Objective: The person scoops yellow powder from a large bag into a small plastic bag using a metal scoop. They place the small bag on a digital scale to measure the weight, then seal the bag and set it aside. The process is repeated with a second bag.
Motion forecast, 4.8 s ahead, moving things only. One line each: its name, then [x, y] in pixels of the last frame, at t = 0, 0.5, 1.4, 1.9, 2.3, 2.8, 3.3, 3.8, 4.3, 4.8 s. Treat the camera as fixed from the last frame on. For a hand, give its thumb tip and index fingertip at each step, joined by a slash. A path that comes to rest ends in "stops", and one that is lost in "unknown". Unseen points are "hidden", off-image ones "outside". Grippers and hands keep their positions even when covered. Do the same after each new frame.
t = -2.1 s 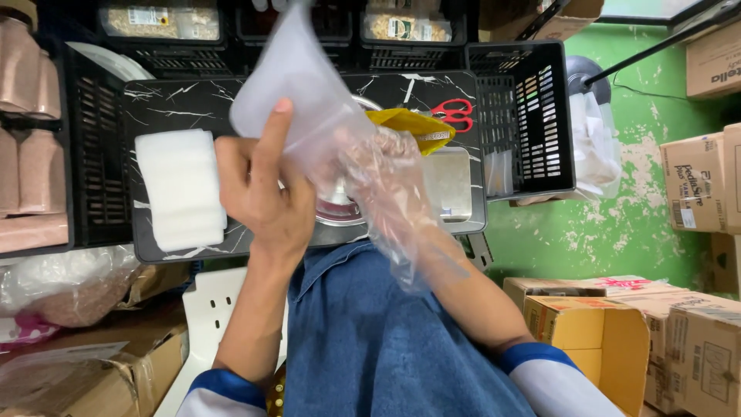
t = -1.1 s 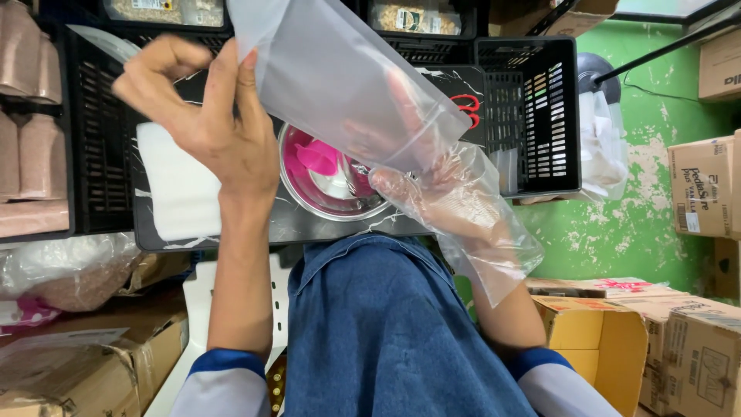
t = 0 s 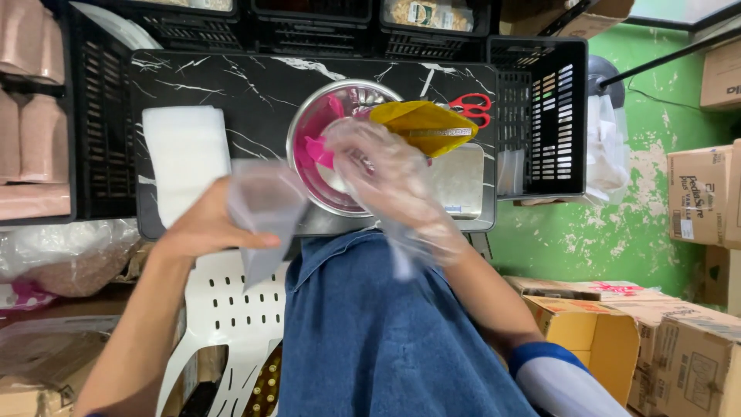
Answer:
small translucent plastic pouch: [266, 214] [240, 170] [385, 219] [395, 222] [387, 243] [320, 207] [316, 192] [338, 159] [346, 166] [347, 156]
metal spoon: [442, 132] [442, 132] hidden hidden hidden hidden [425, 144] [447, 145] [447, 145] [465, 138]
large foil bag of yellow powder: [419, 131] [419, 131] [395, 139] [371, 144] [375, 152] [397, 144] stops
pink plastic funnel: [320, 151] [310, 127] [321, 139] stops
left hand: [295, 252]/[305, 185] [282, 191]/[224, 126] [382, 243]/[403, 185] [379, 240]/[406, 194] [375, 269]/[401, 213] [310, 194]/[303, 157] [327, 206]/[308, 151] [361, 190]/[332, 120] [370, 196]/[339, 128] [368, 186]/[337, 117]
right hand: [322, 194]/[320, 178] [313, 128]/[322, 134] [420, 132]/[415, 143] [400, 140]/[405, 151] [377, 141]/[374, 147] [391, 158]/[390, 160] [443, 131]/[431, 141] [470, 126]/[457, 148] [473, 128]/[454, 142] [484, 119]/[463, 148]

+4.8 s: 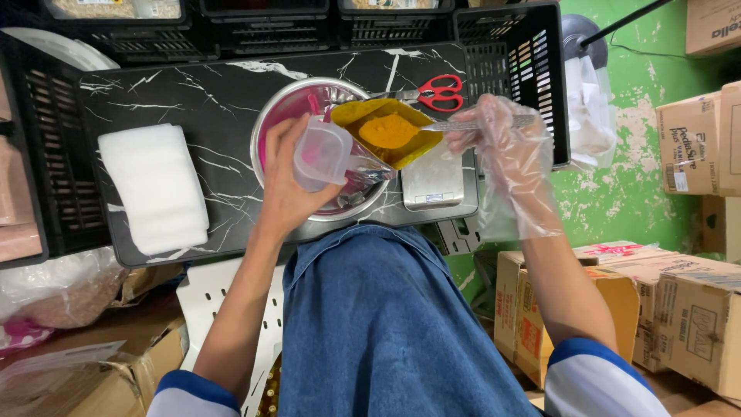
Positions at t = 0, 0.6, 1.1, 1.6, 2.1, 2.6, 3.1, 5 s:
small translucent plastic pouch: [323, 155] [334, 152] [320, 170] [315, 170] [322, 160] [324, 160] [328, 161] [310, 172]
metal spoon: [438, 126] [350, 162] [373, 151] [394, 141] [413, 132] [421, 129] [432, 129] hidden
left hand: [349, 183]/[307, 117] [364, 185]/[325, 117] [344, 202]/[308, 135] [339, 202]/[305, 137] [348, 190]/[313, 129] [349, 188]/[312, 126] [353, 190]/[316, 126] [335, 201]/[296, 139]
right hand: [456, 104]/[438, 136] [343, 190]/[355, 185] [376, 143]/[378, 136] [382, 127]/[377, 124] [432, 116]/[418, 123] [456, 116]/[438, 125] [461, 114]/[457, 135] [376, 133]/[368, 142]

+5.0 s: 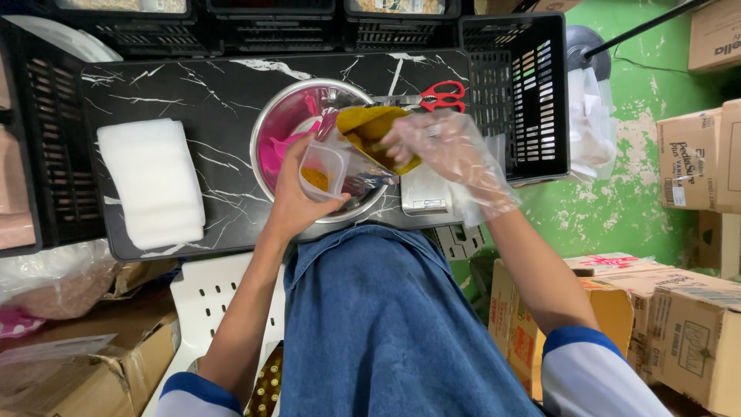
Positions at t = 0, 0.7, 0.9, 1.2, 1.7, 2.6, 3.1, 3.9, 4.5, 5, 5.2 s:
small translucent plastic pouch: [324, 169] [334, 158] [333, 156] [336, 163] [339, 160] [327, 166] [334, 171] [321, 165] [339, 162] [320, 156] [281, 150]
metal spoon: hidden [428, 137] [430, 136] [436, 137] [444, 147] hidden hidden [432, 144] [426, 155] [427, 143] [396, 143]
left hand: [348, 199]/[312, 136] [371, 184]/[315, 122] [361, 179]/[315, 126] [359, 185]/[318, 132] [367, 184]/[324, 125] [361, 194]/[300, 131] [372, 212]/[295, 131] [360, 188]/[302, 124] [375, 192]/[325, 120] [351, 179]/[301, 118] [321, 170]/[268, 103]
right hand: [395, 134]/[384, 142] [458, 116]/[440, 136] [457, 114]/[440, 134] [478, 113]/[455, 132] [494, 115]/[485, 147] [377, 148]/[380, 148] [395, 154]/[385, 147] [467, 121]/[466, 154] [482, 132]/[464, 158] [402, 173]/[391, 176] [399, 139]/[403, 152]

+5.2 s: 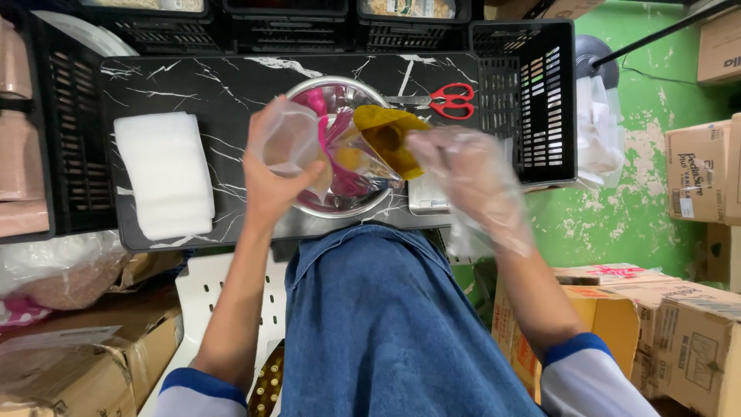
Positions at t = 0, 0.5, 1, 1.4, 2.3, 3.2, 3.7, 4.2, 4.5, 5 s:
small translucent plastic pouch: [293, 145] [279, 151] [297, 149] [322, 154] [349, 154] [263, 133] [236, 125] [274, 123] [492, 211] [481, 177]
metal spoon: [405, 141] [414, 147] [423, 152] [437, 150] [383, 155] hidden hidden hidden hidden hidden
left hand: [331, 166]/[282, 99] [302, 164]/[258, 103] [329, 169]/[284, 106] [349, 181]/[312, 115] [379, 185]/[331, 115] [263, 155]/[237, 60] [206, 153]/[193, 20] [301, 173]/[257, 53] [503, 259]/[517, 144] [498, 203]/[489, 139]
right hand: [408, 137]/[412, 151] [388, 141]/[373, 141] [453, 132]/[438, 151] [484, 129]/[464, 155] [377, 175]/[392, 180] [423, 153]/[417, 142] [371, 162]/[359, 145] [366, 185]/[363, 175] [447, 226]/[447, 207] [479, 197]/[481, 169]

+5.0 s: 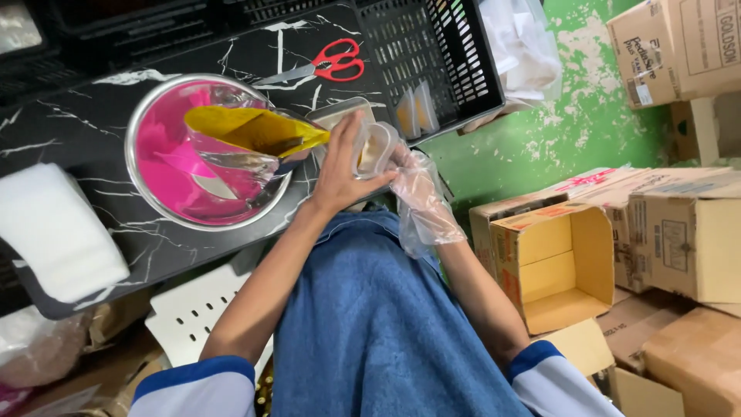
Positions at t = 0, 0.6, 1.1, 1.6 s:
small translucent plastic pouch: [373, 151] [356, 132] [352, 136] [352, 137]
left hand: [394, 174]/[357, 112] [400, 185]/[361, 110] [383, 193]/[332, 123] [374, 182]/[336, 98]
right hand: [382, 170]/[377, 140] [399, 148]/[397, 119] [404, 149]/[404, 121] [423, 151]/[422, 129]

